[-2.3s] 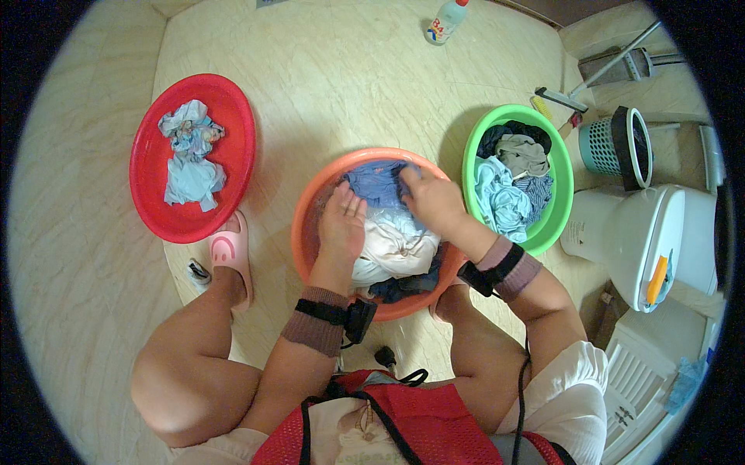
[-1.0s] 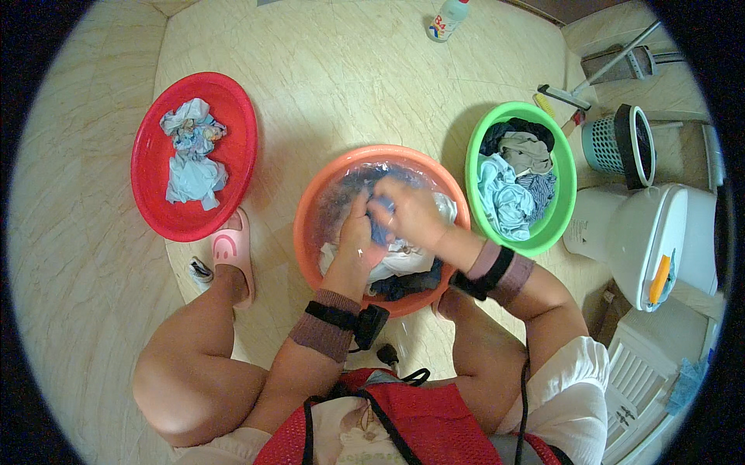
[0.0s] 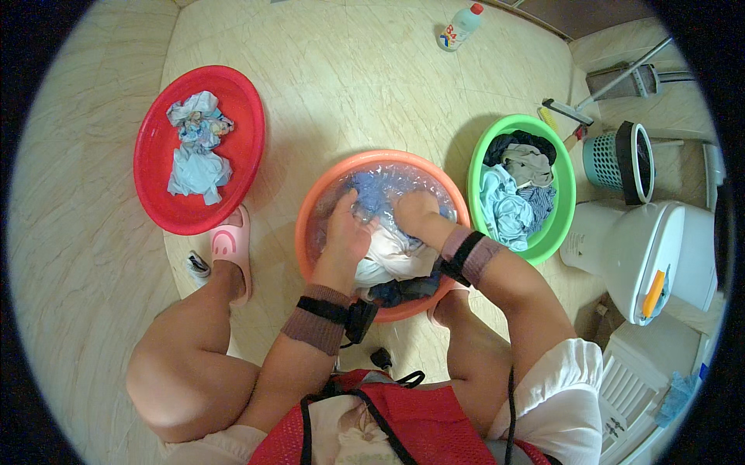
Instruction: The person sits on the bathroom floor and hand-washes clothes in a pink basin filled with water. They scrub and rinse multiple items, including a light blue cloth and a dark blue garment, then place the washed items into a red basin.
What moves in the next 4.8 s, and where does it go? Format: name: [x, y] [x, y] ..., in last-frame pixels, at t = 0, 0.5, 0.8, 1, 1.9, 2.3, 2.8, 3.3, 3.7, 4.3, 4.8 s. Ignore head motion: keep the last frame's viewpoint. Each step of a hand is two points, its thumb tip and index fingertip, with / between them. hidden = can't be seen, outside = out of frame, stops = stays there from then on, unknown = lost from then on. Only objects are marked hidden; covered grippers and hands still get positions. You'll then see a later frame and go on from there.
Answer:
blue cloth: [375, 195] [380, 201] [377, 198] [377, 210] [384, 198] [377, 208] [377, 192] [370, 196] [385, 203] [378, 207] [374, 198]
left hand: [352, 191]/[358, 187] [347, 189]/[368, 188] [358, 193]/[373, 193] [359, 190]/[376, 187] [351, 187]/[366, 177] [358, 200]/[374, 197] [344, 186]/[349, 179] [345, 194]/[355, 185] [342, 192]/[363, 183] [350, 188]/[370, 187] [340, 192]/[356, 187]
right hand: [400, 210]/[391, 199] [350, 254]/[352, 234] [354, 231]/[359, 216] [374, 203]/[381, 184] [363, 244]/[360, 223] [366, 215]/[369, 199] [391, 193]/[405, 181] [388, 198]/[386, 186] [347, 270]/[344, 251] [365, 210]/[375, 200] [392, 210]/[396, 199]

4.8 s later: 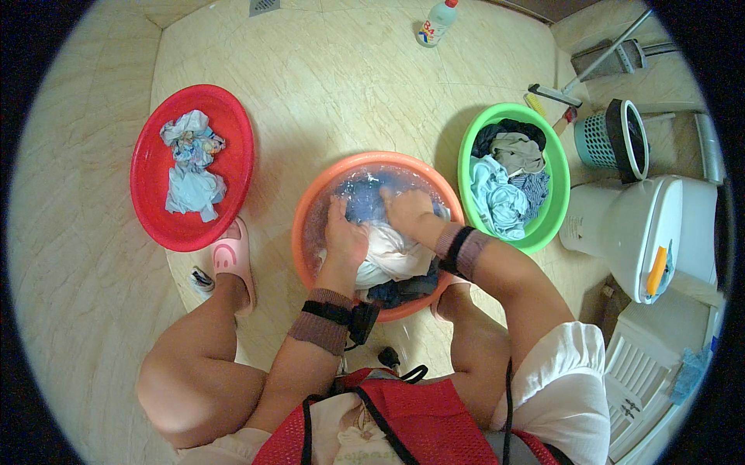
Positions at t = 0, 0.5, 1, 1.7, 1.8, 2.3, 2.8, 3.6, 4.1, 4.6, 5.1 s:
blue cloth: [368, 200] [376, 198] [377, 195] [371, 199] [371, 199] [381, 202] [385, 206] [367, 197] [379, 205] [375, 195] [368, 202]
left hand: [333, 197]/[349, 191] [328, 189]/[357, 182] [345, 203]/[367, 198] [347, 198]/[353, 190] [346, 198]/[353, 189] [337, 192]/[359, 185] [344, 194]/[361, 199] [337, 195]/[350, 186] [342, 196]/[358, 187] [342, 196]/[357, 193] [344, 196]/[351, 189]
right hand: [386, 210]/[390, 199] [351, 252]/[352, 233] [346, 236]/[347, 219] [391, 209]/[384, 191] [392, 206]/[385, 192] [345, 265]/[343, 247] [346, 242]/[352, 227] [395, 208]/[391, 196] [347, 271]/[339, 250] [353, 224]/[358, 208] [389, 207]/[390, 199]

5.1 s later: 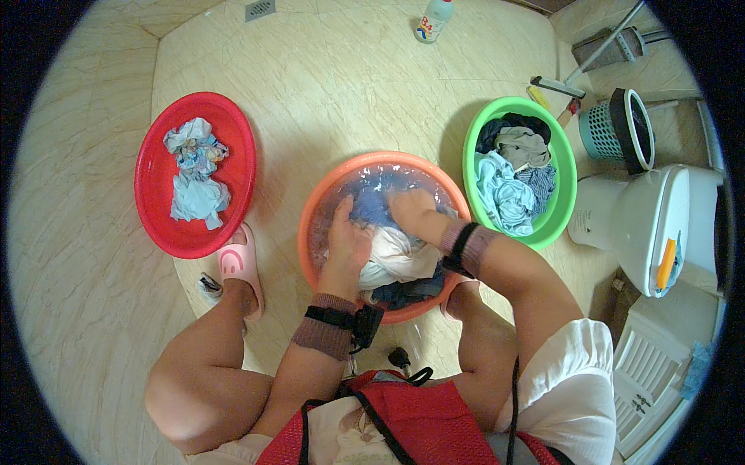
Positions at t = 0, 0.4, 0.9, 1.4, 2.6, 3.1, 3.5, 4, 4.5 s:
left hand: [349, 197]/[356, 190] [344, 192]/[360, 185] [354, 202]/[372, 195] [351, 195]/[356, 187] [354, 201]/[368, 199] [344, 200]/[350, 192] [347, 197]/[352, 189] [357, 197]/[375, 197] [344, 191]/[354, 185]
right hand: [395, 206]/[395, 198] [367, 239]/[362, 220] [354, 240]/[353, 220] [397, 204]/[392, 191] [354, 248]/[354, 234] [392, 213]/[394, 193] [393, 199]/[388, 183] [365, 212]/[367, 198] [392, 190]/[401, 171]

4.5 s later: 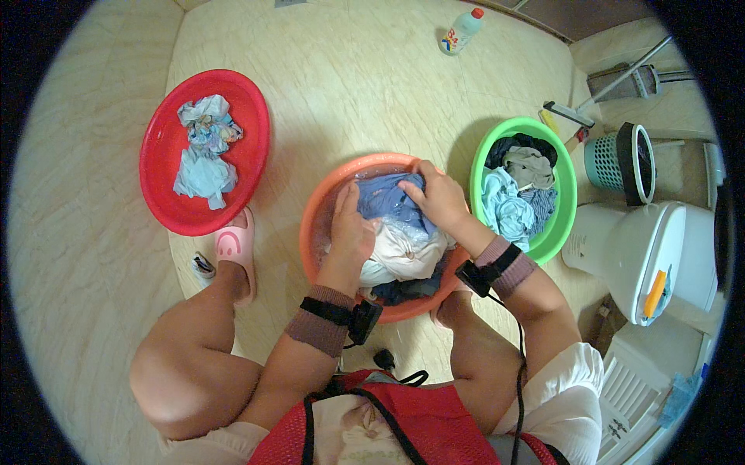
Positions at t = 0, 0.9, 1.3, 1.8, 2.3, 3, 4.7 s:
left hand: [352, 187]/[363, 183] [353, 193]/[370, 188] [355, 198]/[374, 198] [358, 197]/[359, 186] [356, 191]/[369, 182] [354, 191]/[375, 189] [348, 188]/[353, 180]
right hand: [400, 192]/[411, 175] [361, 272]/[350, 250] [365, 252]/[355, 230] [403, 214]/[397, 202] [376, 234]/[368, 211] [372, 224]/[372, 201] [410, 201]/[400, 185]

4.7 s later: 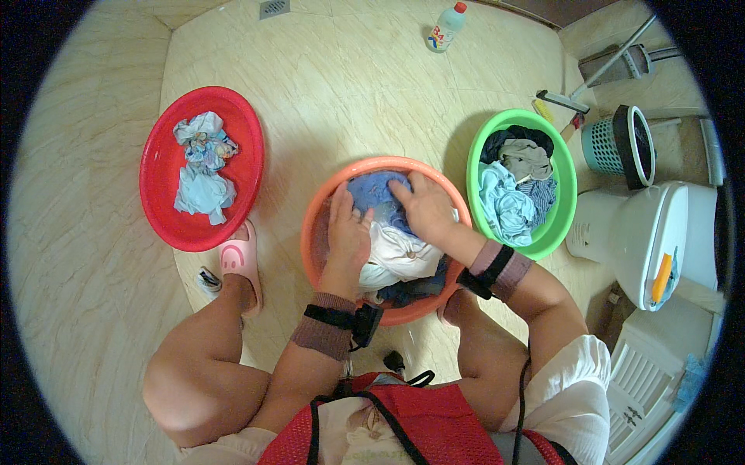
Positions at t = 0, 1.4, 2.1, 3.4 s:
blue cloth: [378, 195] [378, 205] stops
left hand: [346, 194]/[350, 186] [359, 203]/[359, 191] [370, 204]/[384, 193] [343, 198]/[364, 193]
right hand: [408, 202]/[397, 187] [399, 218]/[389, 206] [375, 216]/[374, 195] [359, 255]/[350, 229]

